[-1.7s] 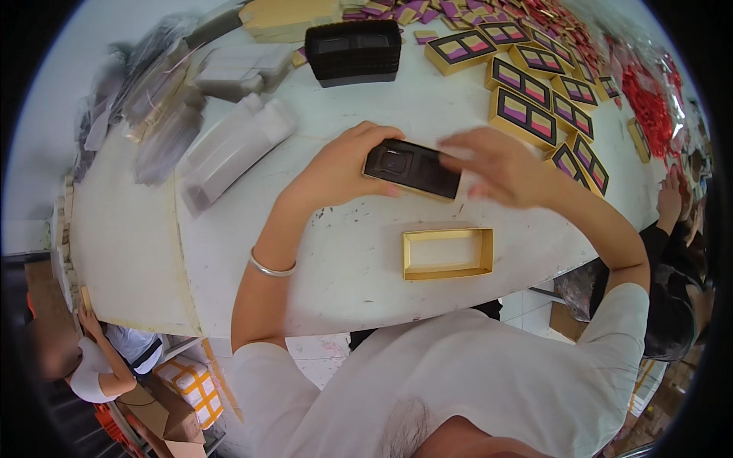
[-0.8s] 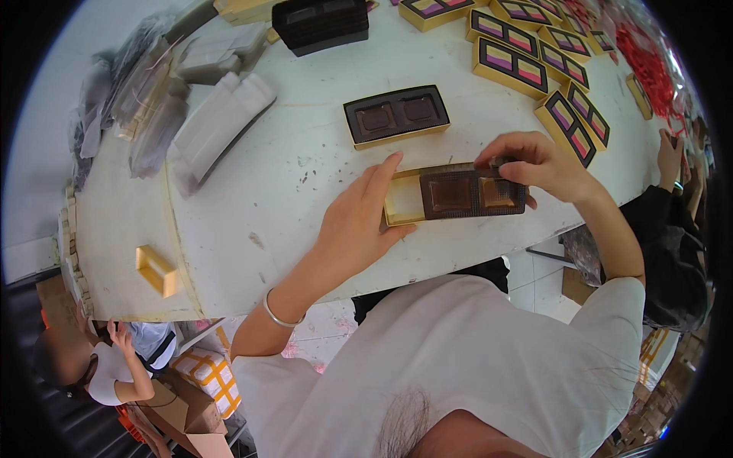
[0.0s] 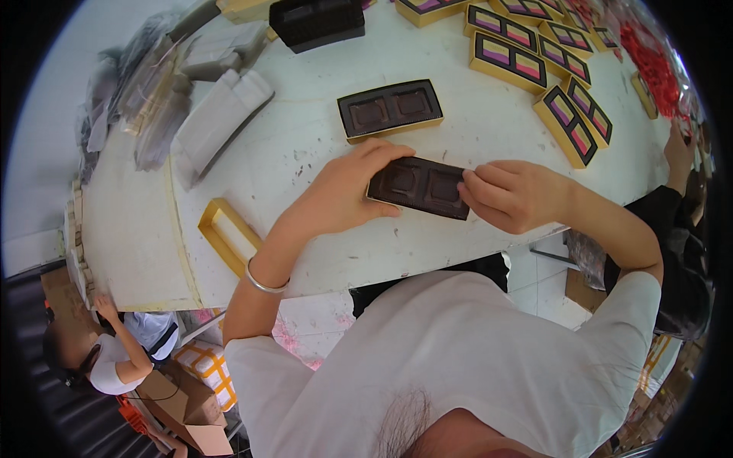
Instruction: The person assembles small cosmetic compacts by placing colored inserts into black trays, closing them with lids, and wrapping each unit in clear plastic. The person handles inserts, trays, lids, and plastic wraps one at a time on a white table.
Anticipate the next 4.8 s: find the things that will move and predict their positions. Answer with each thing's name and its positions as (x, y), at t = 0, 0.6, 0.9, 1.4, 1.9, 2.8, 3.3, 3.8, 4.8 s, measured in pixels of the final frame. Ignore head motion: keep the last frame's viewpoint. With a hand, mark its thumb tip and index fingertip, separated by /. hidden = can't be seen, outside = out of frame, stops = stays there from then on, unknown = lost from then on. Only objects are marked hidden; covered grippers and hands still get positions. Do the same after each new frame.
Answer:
gold box: (419, 190) (419, 180) (409, 137) stops
gold box: (231, 236) (231, 236) (226, 238) (416, 218) (413, 213) (440, 202) (439, 194) stops
black plastic tray: (419, 187) (419, 179) (409, 133) stops
black plastic tray: hidden hidden hidden (315, 3) (464, 205) (440, 198) stops
left hand: (393, 216)/(409, 155) (390, 219)/(371, 146) (271, 244)/(229, 215) (403, 267)/(427, 222) (417, 239)/(411, 172) (427, 232)/(423, 176) (433, 239)/(418, 168) (325, 29)/(321, 21) (330, 87)/(328, 79)
right hand: (482, 197)/(473, 189) (465, 209)/(454, 189) (427, 99)/(415, 74) (339, 2)/outside (470, 194)/(487, 186) (499, 243)/(484, 216) (443, 6)/outside outside (375, 103)/(338, 101)

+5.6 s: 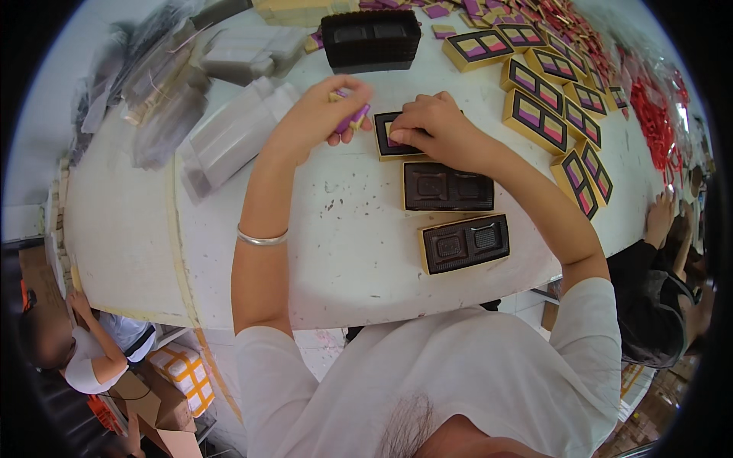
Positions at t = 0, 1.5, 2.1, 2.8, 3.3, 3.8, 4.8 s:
purple and gold insert: (353, 114) (412, 180) (433, 187) stops
purple and gold insert: (346, 110) (406, 175) (473, 255) (453, 254) (443, 243) stops
left hand: (372, 88)/(371, 100) (373, 91)/(418, 100) (442, 281)/(444, 239) (436, 278)/(433, 228) (422, 267)/(418, 233) (380, 272)/(355, 254) (372, 256)/(374, 252)
right hand: (393, 142)/(398, 136) (429, 195)/(430, 186) (483, 263)/(483, 255) (456, 277)/(451, 270) (461, 210)/(458, 205) (555, 26)/(567, 9) (577, 23)/(571, 16)

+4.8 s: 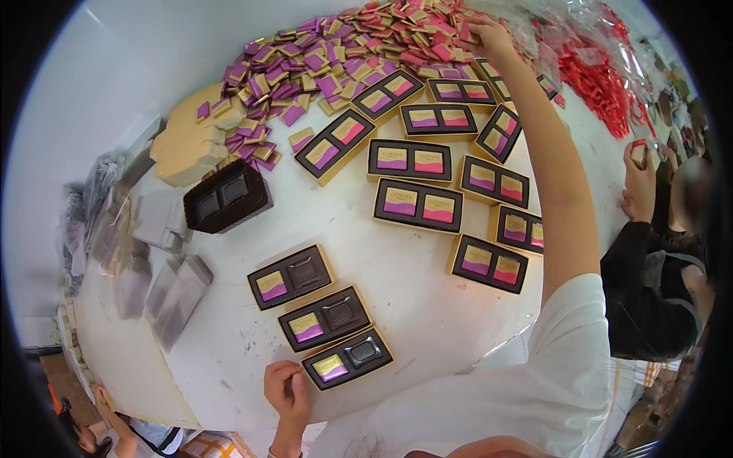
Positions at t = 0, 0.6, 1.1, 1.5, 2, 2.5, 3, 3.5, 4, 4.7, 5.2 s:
pink and gold insert: hidden hidden (336, 159) (317, 257) (331, 224) (323, 252) (344, 229) (374, 199) stops
pink and gold insert: hidden hidden (399, 171) (393, 268) (387, 224) (377, 241) (367, 259) (367, 244) (354, 295) (436, 227) (436, 227)
pink and gold insert: hidden hidden (361, 231) (347, 332) (329, 317) (314, 303) (301, 291) (303, 337) (281, 346) (330, 366) (359, 356)
left hand: (298, 373)/(299, 370) (301, 379)/(301, 375) (278, 289)/(279, 235) (300, 279)/(302, 264) (287, 272)/(291, 273) (312, 268)/(303, 254) (322, 281)/(315, 254) (306, 307)/(308, 270) (286, 319)/(297, 302) (338, 363)/(324, 340) (343, 354)/(316, 294)
right hand: (468, 25)/(460, 21) (430, 40)/(437, 42) (335, 133)/(358, 181) (333, 304)/(330, 257) (340, 255)/(334, 244) (328, 269)/(336, 251) (319, 248)/(313, 239) (352, 274)/(338, 256) (345, 308)/(344, 299) (361, 359)/(347, 348) (377, 348)/(363, 336)

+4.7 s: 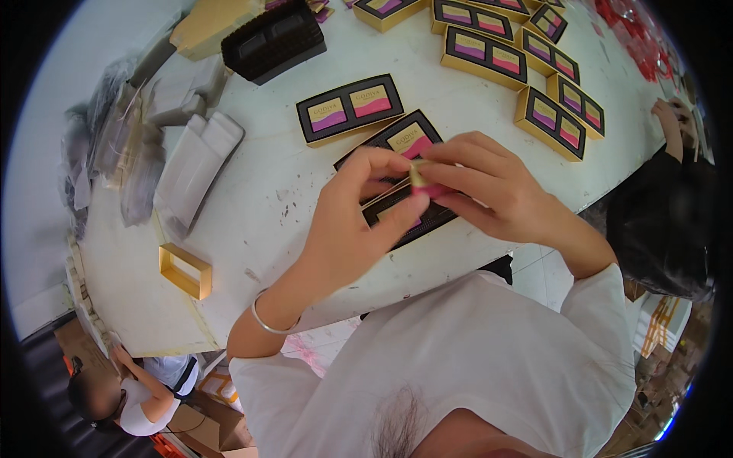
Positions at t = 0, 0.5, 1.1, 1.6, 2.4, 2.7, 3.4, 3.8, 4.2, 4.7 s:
gold box: (349, 111) (351, 105) (425, 48) stops
gold box: (389, 149) (393, 155) (479, 80) (489, 75) stops
gold box: (412, 216) (421, 208) (497, 124) (492, 121) stops
gold box: (184, 271) (184, 271) (184, 271) (220, 276) (372, 210) (383, 187) (382, 190) (385, 182) (397, 183) (396, 177)
black plastic tray: (349, 108) (351, 103) (426, 43) stops
black plastic tray: (389, 147) (391, 152) (484, 76) (491, 72) stops
black plastic tray: (412, 216) (421, 208) (503, 119) (495, 119) stops
black plastic tray: hidden hidden hidden (270, 34) (439, 173) (383, 179) (381, 184) (386, 180) (399, 182) (399, 174)
pink and gold insert: (425, 181) (438, 197) hidden hidden hidden (516, 119) stops
left hand: (417, 200)/(401, 168) (405, 212)/(378, 132) (358, 157)/(307, 94) (250, 284)/(201, 259) (368, 228)/(352, 163) (374, 213)/(354, 153) (376, 219)/(362, 156) (378, 214)/(361, 156) (390, 221)/(369, 157) (387, 215)/(360, 151)
right hand: (439, 202)/(430, 177) (445, 204)/(436, 181) (513, 97)/(498, 60) (301, 34)/(293, 27) (450, 138)/(434, 133) (393, 158)/(398, 146) (446, 182)/(432, 177) (443, 202)/(443, 192) outside (385, 29)/(357, 10)

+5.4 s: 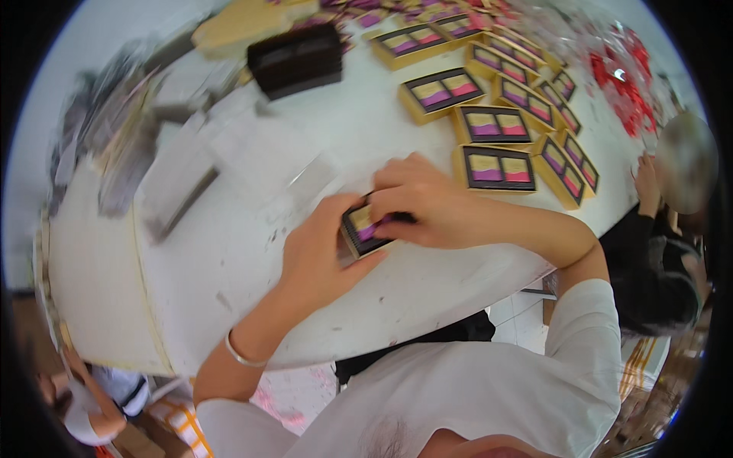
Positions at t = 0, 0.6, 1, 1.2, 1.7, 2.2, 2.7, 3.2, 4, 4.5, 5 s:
gold box: (376, 226) (392, 221) (396, 218) (393, 218) (397, 211) (408, 151) (424, 125) (422, 124) (426, 132) stops
gold box: hidden hidden hidden hidden hidden hidden (77, 367) (77, 367) (462, 264) (467, 247) (452, 254)
black plastic tray: (376, 223) (391, 224) (396, 219) (394, 218) (397, 209) (411, 145) (428, 120) (425, 119) (427, 126) stops
black plastic tray: hidden hidden hidden hidden hidden hidden hidden hidden hidden (277, 57) (422, 211)
purple and gold insert: (366, 222) (372, 233) (376, 228) (374, 224) (378, 215) (409, 125) stops
pink and gold insert: hidden hidden (483, 9) (440, 189) (415, 201) hidden hidden hidden (451, 128) stops
left hand: (378, 251)/(359, 202) (374, 267)/(355, 247) (377, 260)/(359, 239) (376, 256)/(357, 234) (378, 254)/(360, 226) (312, 201)/(291, 160) (260, 161)/(255, 166) (129, 238)/(95, 239) (346, 284)/(362, 234) (349, 265)/(346, 209) (348, 269)/(326, 200)
right hand: (386, 232)/(381, 225) (486, 28)/(486, 19) (491, 14)/outside (461, 185)/(431, 162) (429, 202)/(420, 208) (436, 174)/(435, 145) (440, 142)/(433, 108) (421, 171)/(405, 140) (356, 125)/(346, 87) (297, 61)/(303, 55) (414, 174)/(415, 173)

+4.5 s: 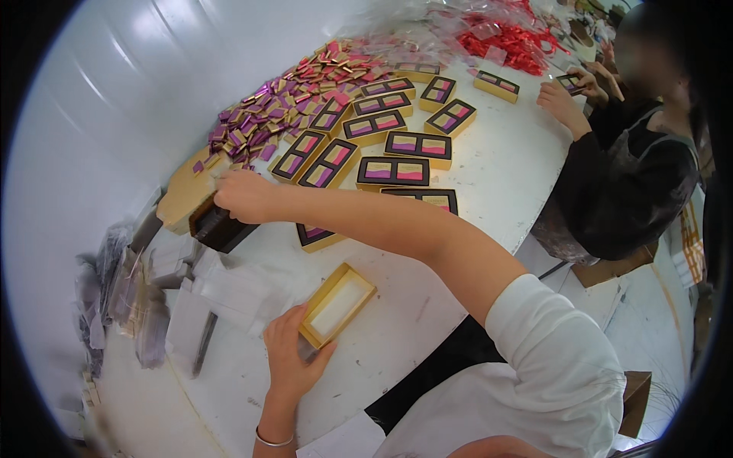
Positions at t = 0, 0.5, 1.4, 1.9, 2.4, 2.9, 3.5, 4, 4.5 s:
gold box: (337, 305) (342, 312) (297, 318) (273, 337) (292, 327) (266, 330) (262, 335) (256, 353) (278, 315)
black plastic tray: (218, 218) (347, 286) (361, 292) (341, 312) (348, 312) (346, 312) (344, 311) (335, 318) (338, 320)
purple and gold insert: hidden hidden hidden hidden hidden hidden (298, 214) (339, 332) (325, 322)
left hand: (332, 345)/(305, 307) (332, 348)/(291, 306) (339, 338)/(304, 293) (339, 345)/(319, 302) (342, 344)/(320, 303) (347, 345)/(320, 303) (345, 342)/(316, 301) (345, 341)/(305, 293) (345, 343)/(309, 304)
right hand: (232, 214)/(234, 208) (324, 265)/(331, 261) (388, 296)/(348, 278) (391, 295)/(354, 288) (412, 322)/(379, 299) (273, 149)/(274, 128) (304, 203)/(285, 202) (358, 328)/(334, 328) (327, 299)/(318, 298)

